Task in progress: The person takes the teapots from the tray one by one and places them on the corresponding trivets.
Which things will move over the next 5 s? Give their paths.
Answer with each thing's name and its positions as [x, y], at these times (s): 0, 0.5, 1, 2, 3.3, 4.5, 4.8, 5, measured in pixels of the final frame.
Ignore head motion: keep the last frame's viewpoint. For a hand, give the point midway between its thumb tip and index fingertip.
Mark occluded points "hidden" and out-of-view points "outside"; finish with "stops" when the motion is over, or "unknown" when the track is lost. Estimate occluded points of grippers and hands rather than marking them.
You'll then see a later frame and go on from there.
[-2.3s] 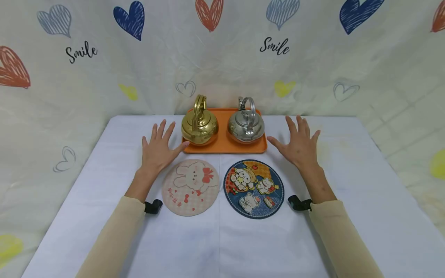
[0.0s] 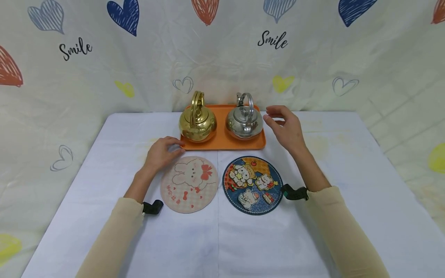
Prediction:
right hand: [272, 111] [266, 108] [264, 107] [259, 107] [251, 111] [256, 111] stops

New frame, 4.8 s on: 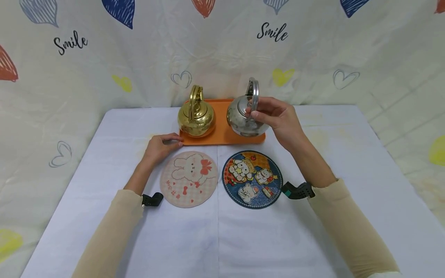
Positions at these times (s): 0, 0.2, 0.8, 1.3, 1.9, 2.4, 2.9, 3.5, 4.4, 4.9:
silver teapot: [247, 114] [248, 115] [250, 120] [253, 124] [252, 129] [254, 134] [254, 138] [254, 143] [252, 150] [252, 155]
right hand: [257, 107] [258, 108] [263, 114] [265, 120] [265, 126] [267, 131] [267, 136] [267, 142] [266, 150] [265, 154]

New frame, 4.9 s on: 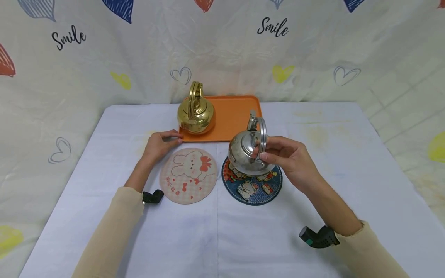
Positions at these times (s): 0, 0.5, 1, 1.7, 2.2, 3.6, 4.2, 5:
silver teapot: [252, 151] [253, 157] [254, 161] [254, 165] [254, 167] stops
right hand: [265, 151] [266, 155] [266, 158] [265, 162] [266, 165] [262, 175] [269, 161] [280, 141]

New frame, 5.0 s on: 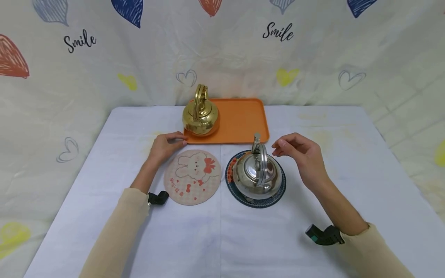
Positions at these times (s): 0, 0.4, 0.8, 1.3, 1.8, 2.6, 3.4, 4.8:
right hand: [284, 144] [283, 138] [283, 133] [284, 130] [284, 128] [278, 125] [275, 123] [272, 127]

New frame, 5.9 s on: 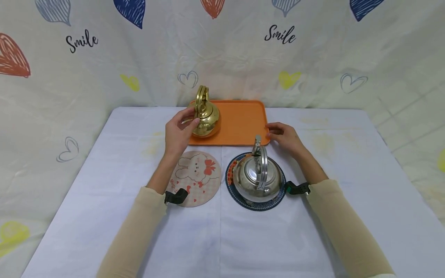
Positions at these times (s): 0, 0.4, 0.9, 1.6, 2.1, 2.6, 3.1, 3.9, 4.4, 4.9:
gold teapot: [202, 118] [202, 118] [202, 118] [202, 121] [204, 123] [202, 125] [202, 126] [201, 131] [200, 134] [198, 138]
left hand: [203, 113] [203, 112] [205, 110] [207, 112] [209, 114] [207, 114] [207, 116] [204, 122] [203, 126] [199, 131]

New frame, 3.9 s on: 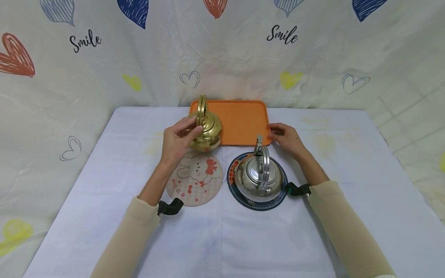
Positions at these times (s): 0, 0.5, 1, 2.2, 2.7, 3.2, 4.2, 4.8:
gold teapot: [203, 130] [202, 134] [200, 138] [198, 144] [197, 148] [196, 151] [193, 160] [193, 166]
left hand: [206, 122] [206, 126] [201, 131] [199, 139] [196, 144] [194, 147] [191, 158] [192, 165]

